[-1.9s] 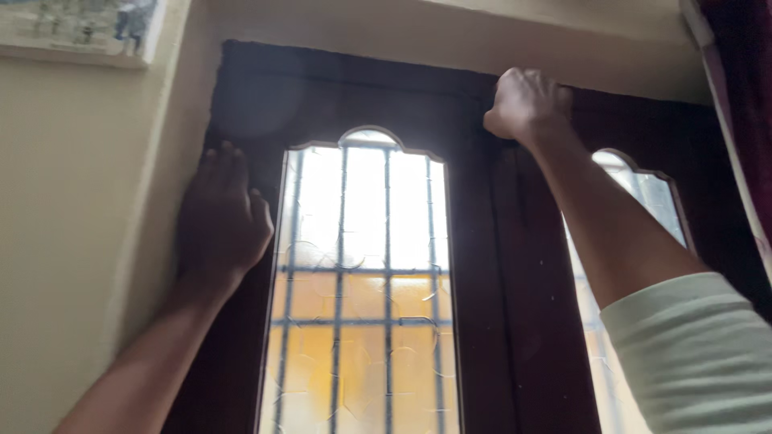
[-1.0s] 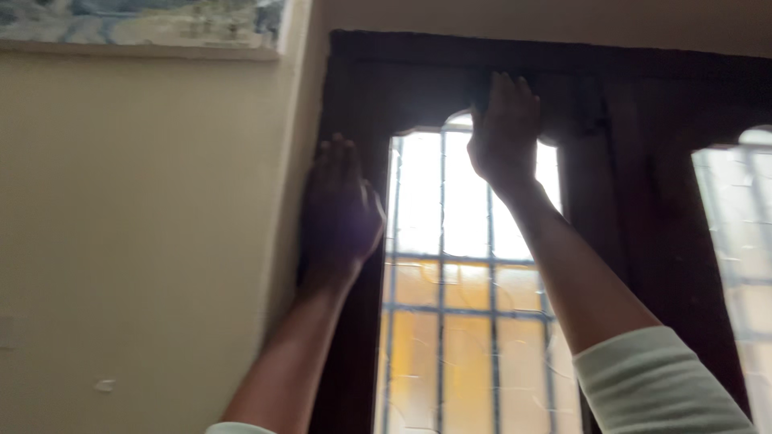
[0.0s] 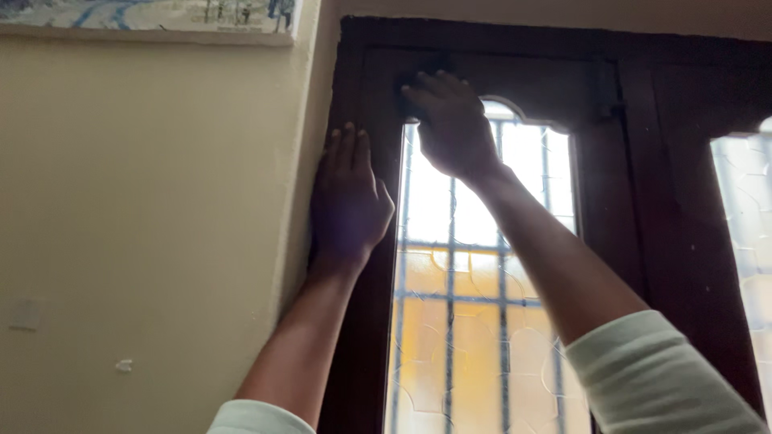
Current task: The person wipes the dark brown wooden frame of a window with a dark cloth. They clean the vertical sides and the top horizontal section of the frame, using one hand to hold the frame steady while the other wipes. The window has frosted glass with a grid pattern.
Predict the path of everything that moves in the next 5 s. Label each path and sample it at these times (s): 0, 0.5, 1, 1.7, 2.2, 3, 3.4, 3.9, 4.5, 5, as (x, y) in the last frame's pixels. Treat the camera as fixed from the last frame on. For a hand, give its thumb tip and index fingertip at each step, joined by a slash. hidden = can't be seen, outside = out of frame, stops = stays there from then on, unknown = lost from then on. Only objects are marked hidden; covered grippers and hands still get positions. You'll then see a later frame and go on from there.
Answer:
dark grey cloth: (422, 88) (474, 110) (512, 124) (512, 131) (543, 150) (432, 134) (502, 127) (549, 144) (425, 152) (555, 164)
left hand: (365, 177)/(358, 132) (363, 173)/(357, 130) (364, 178)/(356, 133) (363, 179)/(357, 141) (358, 189)/(356, 148) (357, 191)/(352, 148) (357, 191)/(355, 149) (356, 190)/(353, 148) (357, 188)/(355, 149) (355, 194)/(360, 153)
right hand: (429, 122)/(416, 94) (475, 145)/(462, 119) (524, 153)/(492, 121) (523, 161)/(499, 119) (540, 186)/(525, 135) (441, 171)/(419, 144) (512, 168)/(494, 121) (531, 181)/(538, 124) (428, 184)/(409, 163) (543, 201)/(531, 161)

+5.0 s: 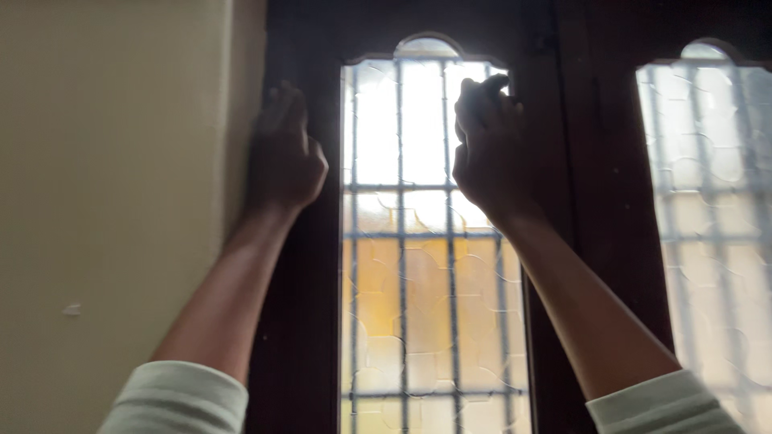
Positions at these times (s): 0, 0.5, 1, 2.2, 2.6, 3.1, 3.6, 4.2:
dark grey cloth: (485, 93) (393, 126) (485, 130) (371, 189) (381, 137) (433, 142) (462, 198) (462, 226)
left hand: (296, 137)/(297, 94) (292, 137)/(289, 94) (294, 149)/(291, 105) (296, 163)/(292, 120) (299, 166)/(293, 123) (301, 166)/(292, 126) (296, 166)/(288, 126) (297, 189)/(289, 147)
right hand: (477, 131)/(462, 90) (383, 159)/(374, 133) (461, 164)/(473, 117) (353, 246)/(347, 205) (353, 183)/(354, 144) (432, 179)/(421, 149) (457, 237)/(440, 207) (455, 276)/(446, 236)

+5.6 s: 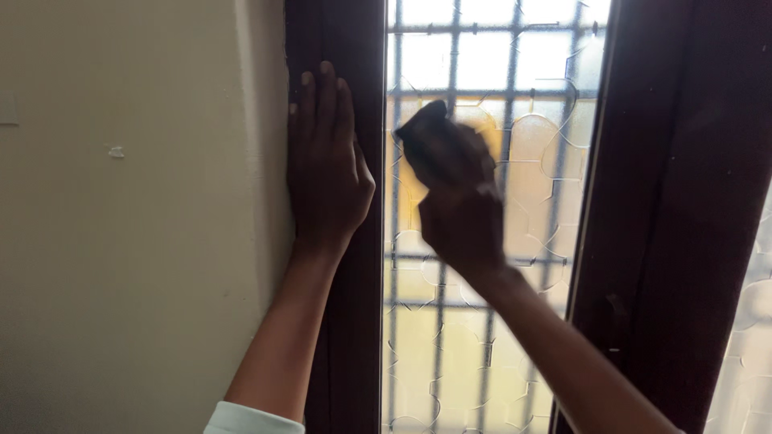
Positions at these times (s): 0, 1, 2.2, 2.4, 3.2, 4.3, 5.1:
dark grey cloth: (427, 130) (412, 178) (424, 177) (433, 223) (425, 247) (408, 268) (401, 359)
left hand: (344, 132)/(338, 80) (350, 138)/(340, 85) (336, 163)/(338, 99) (339, 165)/(341, 102) (345, 182)/(341, 130) (334, 279)/(341, 237) (338, 297)/(341, 257)
right hand: (439, 188)/(408, 152) (437, 218)/(400, 193) (420, 199)/(397, 187) (404, 243)/(386, 221) (404, 269)/(384, 254) (404, 289)/(391, 276) (388, 369)/(384, 352)

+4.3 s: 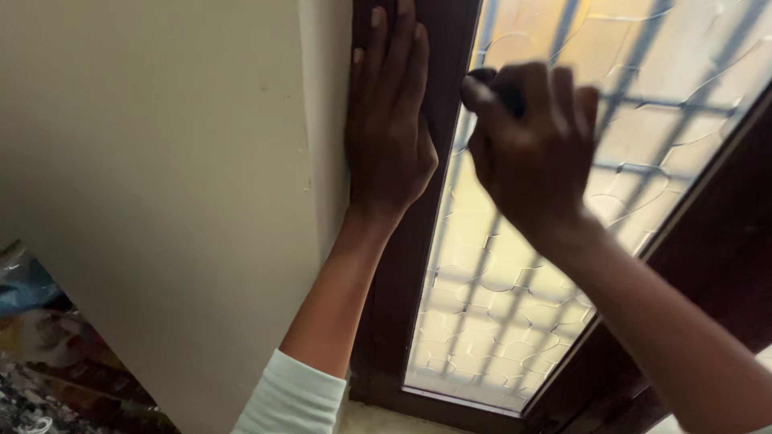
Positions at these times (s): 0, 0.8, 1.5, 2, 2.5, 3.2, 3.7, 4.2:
dark grey cloth: (501, 92) (466, 204) (450, 263) (445, 288) (443, 299) (428, 347) (433, 338) (426, 363)
left hand: (400, 99)/(418, 33) (401, 125)/(413, 68) (393, 168)/(407, 119) (390, 215)/(402, 175) (394, 245)/(403, 205) (391, 286)/(392, 254) (393, 315)/(389, 285) (389, 333)/(384, 300)
right hand: (488, 120)/(475, 100) (450, 213)/(448, 195) (438, 273)/(429, 256) (432, 291)/(424, 276) (427, 309)/(422, 293) (422, 352)/(415, 333) (420, 346)/(417, 327) (419, 375)/(418, 353)

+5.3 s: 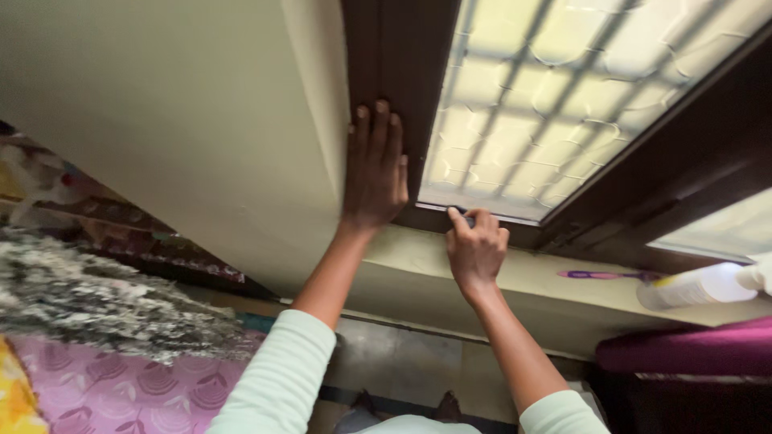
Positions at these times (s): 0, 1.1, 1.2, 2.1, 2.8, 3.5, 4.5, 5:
dark grey cloth: (466, 218) (485, 256) (497, 265) (530, 239) (556, 219) (536, 226) (651, 104) (683, 56)
left hand: (402, 157)/(393, 115) (405, 186)/(392, 148) (410, 199)/(390, 158) (533, 245)/(535, 215) (537, 226)/(562, 203) (524, 237)/(552, 219) (637, 139)/(682, 91) (648, 88)/(718, 41)
right hand: (457, 230)/(453, 209) (488, 231)/(486, 216) (512, 240)/(502, 222) (569, 259)/(566, 238) (590, 197)/(654, 159) (614, 206)/(653, 163) (700, 133)/(733, 78) (705, 126)/(764, 72)

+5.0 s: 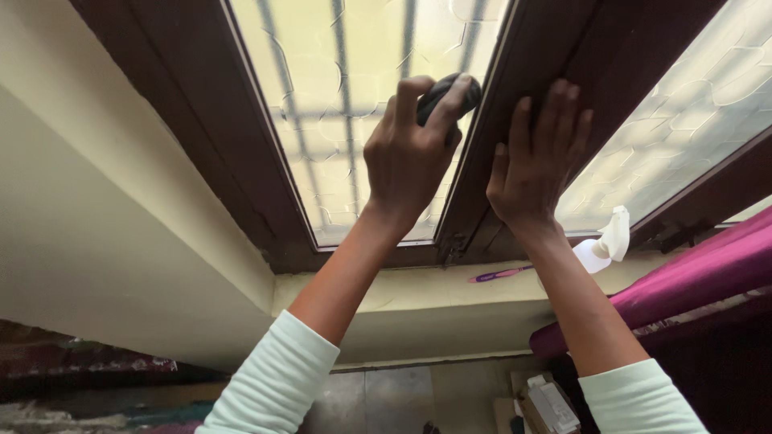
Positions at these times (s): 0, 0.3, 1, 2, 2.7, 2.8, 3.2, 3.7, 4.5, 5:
dark grey cloth: (449, 98) (442, 160) (455, 69) (480, 20) outside outside outside outside outside outside
left hand: (440, 124)/(461, 85) (442, 168)/(465, 142) (462, 81)/(476, 53) (493, 27)/(506, 6) outside outside outside outside outside outside
right hand: (502, 143)/(521, 97) (500, 146)/(529, 102) (533, 103)/(556, 52) (574, 9)/outside outside outside outside outside unknown

